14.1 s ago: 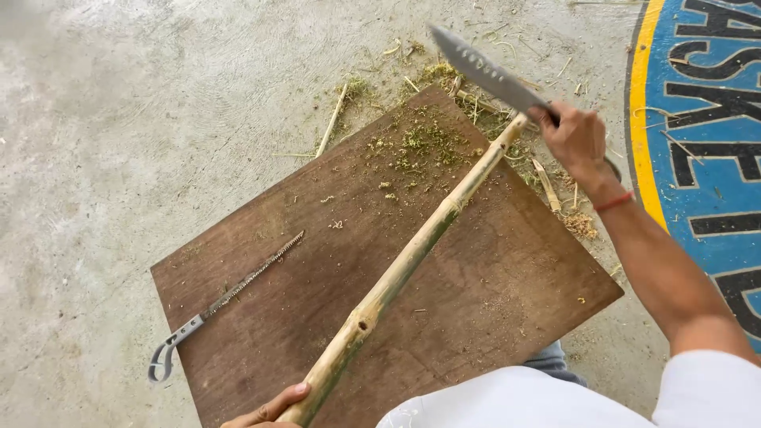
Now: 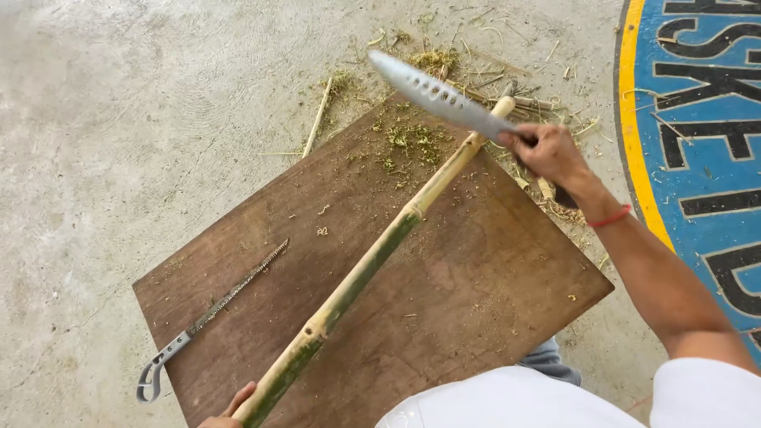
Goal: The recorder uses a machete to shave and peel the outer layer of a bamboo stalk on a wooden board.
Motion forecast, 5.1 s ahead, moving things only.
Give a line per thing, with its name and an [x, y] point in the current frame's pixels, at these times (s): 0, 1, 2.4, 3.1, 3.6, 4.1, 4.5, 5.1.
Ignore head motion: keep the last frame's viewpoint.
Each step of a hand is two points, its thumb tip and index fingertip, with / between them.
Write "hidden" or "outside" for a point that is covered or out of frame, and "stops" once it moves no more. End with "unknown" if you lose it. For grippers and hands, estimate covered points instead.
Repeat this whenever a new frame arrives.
machete with perforated blade: [473, 117] [456, 129] [514, 86] [499, 106] [508, 102] [469, 105] [427, 153] [437, 146]
partly peeled green bamboo stalk: hidden [349, 260] [347, 260] [330, 266] [317, 260] [318, 248] [369, 251] [372, 252]
right hand: [510, 137]/[509, 139] [494, 144]/[493, 144] [538, 111]/[544, 126] [529, 130]/[530, 140] [535, 126]/[536, 137] [505, 135]/[509, 140] [478, 171]/[479, 172] [490, 160]/[499, 163]

